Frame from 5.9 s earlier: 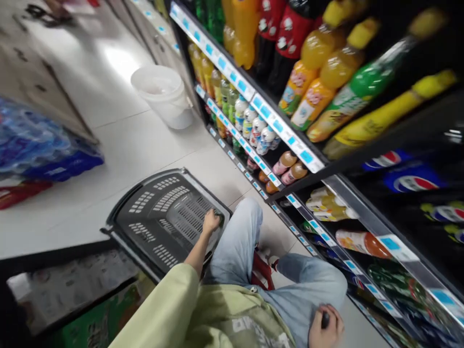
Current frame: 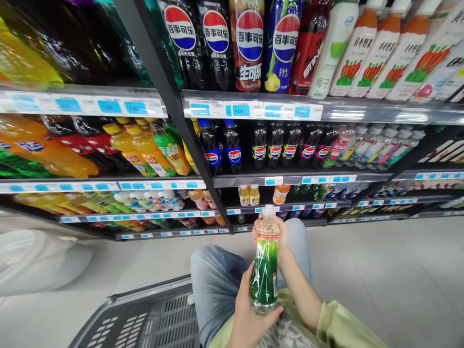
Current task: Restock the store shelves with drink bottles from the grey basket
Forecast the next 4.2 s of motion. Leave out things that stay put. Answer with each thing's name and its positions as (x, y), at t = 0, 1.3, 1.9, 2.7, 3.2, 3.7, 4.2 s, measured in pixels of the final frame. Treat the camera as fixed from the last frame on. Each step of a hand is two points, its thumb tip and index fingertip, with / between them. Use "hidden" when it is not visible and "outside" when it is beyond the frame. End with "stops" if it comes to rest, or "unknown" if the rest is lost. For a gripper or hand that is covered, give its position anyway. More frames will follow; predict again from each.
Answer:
green-label drink bottle with white cap: (265, 263) (267, 267) (265, 258) (269, 258) (268, 257) (271, 255) (267, 252)
left hand: (274, 302)/(255, 263) (271, 309)/(257, 266) (272, 296)/(256, 261) (278, 299)/(257, 257) (279, 296)/(260, 257) (278, 297)/(263, 259) (274, 289)/(260, 264)

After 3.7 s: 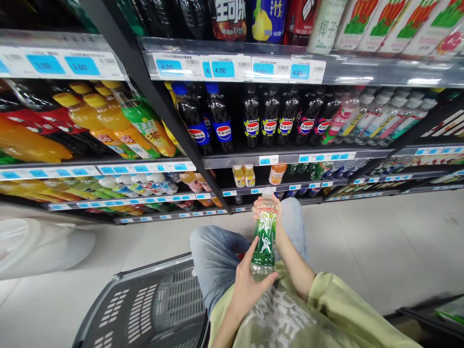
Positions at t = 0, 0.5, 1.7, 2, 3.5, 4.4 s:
green-label drink bottle with white cap: (265, 234) (261, 232) (243, 245) (247, 244) (178, 310) (202, 289)
left hand: (272, 271)/(257, 238) (268, 264)/(254, 242) (224, 267)/(243, 289) (216, 266)/(230, 281) (177, 306)/(176, 308) (201, 286)/(200, 288)
right hand: (269, 192)/(262, 199) (268, 194)/(258, 197) (257, 205)/(247, 207) (256, 213)/(249, 213) (218, 297)/(215, 302) (219, 297)/(215, 301)

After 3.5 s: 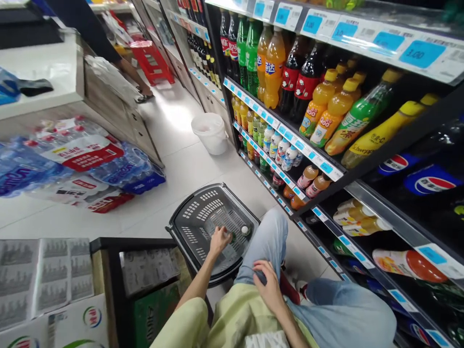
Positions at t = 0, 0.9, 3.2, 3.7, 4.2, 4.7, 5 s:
green-label drink bottle with white cap: (227, 236) (241, 240) hidden hidden hidden hidden hidden
green-label drink bottle with white cap: hidden hidden (447, 323) (393, 316) (349, 310) (354, 337) outside
left hand: (229, 233)/(227, 233) (242, 238)/(240, 237) unknown
right hand: (256, 275)/(252, 274) (255, 274)/(251, 271) (452, 311)/(455, 315) unknown

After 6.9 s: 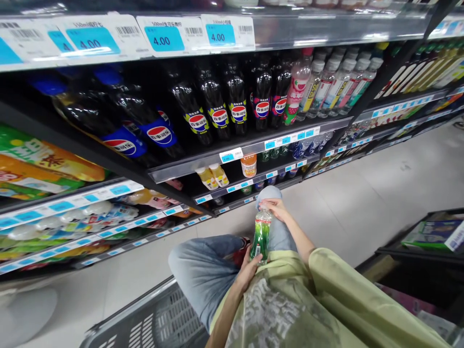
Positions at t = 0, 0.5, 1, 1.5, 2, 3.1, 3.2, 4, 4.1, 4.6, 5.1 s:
green-label drink bottle with white cap: (261, 235) (258, 239) (260, 241) (249, 235) (243, 231) (244, 241) (243, 241) (244, 236) (245, 235) (240, 233) (233, 239)
left hand: (260, 252)/(257, 243) (249, 245)/(258, 249) (257, 256)/(252, 246) (243, 262)/(243, 244) (248, 250)/(242, 238) (245, 278)/(238, 241) (243, 279)/(237, 242) (245, 269)/(240, 243) (247, 266)/(240, 243) (242, 253)/(239, 243) (231, 258)/(239, 249)
right hand: (263, 204)/(261, 201) (259, 207)/(261, 207) (259, 206)/(261, 209) (254, 196)/(246, 199) (239, 207)/(237, 201) (253, 213)/(226, 210) (251, 212)/(226, 212) (247, 207)/(227, 208) (248, 207)/(229, 207) (234, 217)/(229, 217) (230, 223)/(224, 213)

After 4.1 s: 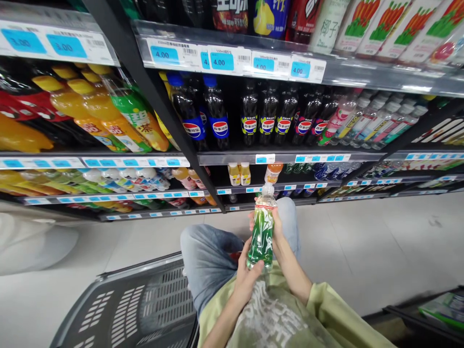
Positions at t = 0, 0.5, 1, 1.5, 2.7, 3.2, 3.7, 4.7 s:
green-label drink bottle with white cap: (262, 230) (259, 227) (252, 230) (249, 238) (256, 243) (233, 279) (208, 296) (184, 319)
left hand: (260, 258)/(253, 238) (257, 246)/(252, 238) (246, 247)/(252, 243) (241, 249)/(254, 250) (242, 243)/(244, 242) (218, 269)/(213, 265) (193, 319)/(185, 319) (186, 316)/(182, 320)
right hand: (273, 205)/(253, 202) (261, 209)/(253, 209) (256, 213)/(249, 205) (250, 220)/(234, 217) (250, 232)/(235, 231) (229, 297)/(213, 263) (221, 308)/(208, 283) (283, 232)/(285, 228)

